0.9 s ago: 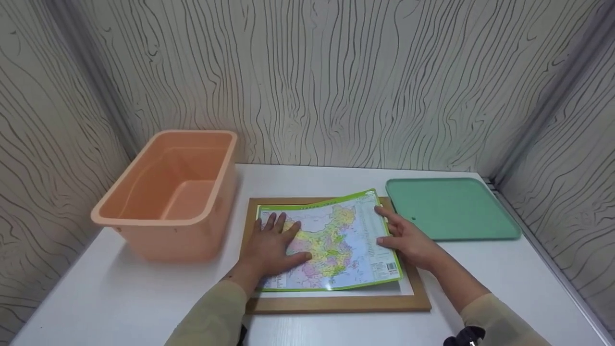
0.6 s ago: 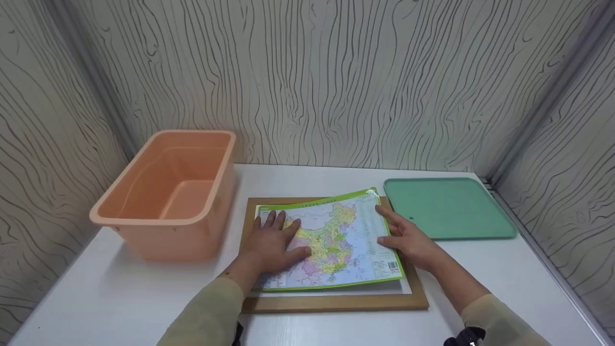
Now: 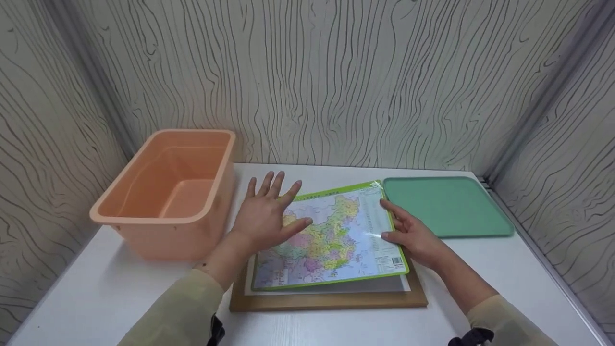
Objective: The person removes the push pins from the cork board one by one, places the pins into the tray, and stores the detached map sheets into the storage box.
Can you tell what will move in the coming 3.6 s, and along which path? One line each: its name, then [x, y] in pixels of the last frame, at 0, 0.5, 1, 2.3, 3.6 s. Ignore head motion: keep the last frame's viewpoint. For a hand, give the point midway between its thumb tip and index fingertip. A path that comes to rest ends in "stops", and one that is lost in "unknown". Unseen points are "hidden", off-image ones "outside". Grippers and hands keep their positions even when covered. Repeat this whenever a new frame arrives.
green-bordered map sheet: [326, 238] [328, 233] [332, 226] [343, 194] [340, 192]
left hand: [313, 209] [274, 201] [220, 205] [195, 220] [229, 278]
right hand: [388, 224] [392, 221] [399, 214] [414, 190] [412, 188]

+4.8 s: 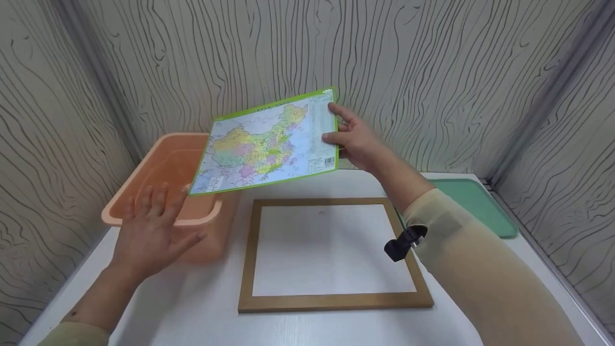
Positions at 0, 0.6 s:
green-bordered map sheet: [268, 144] [255, 153]
right hand: [332, 128] [315, 134]

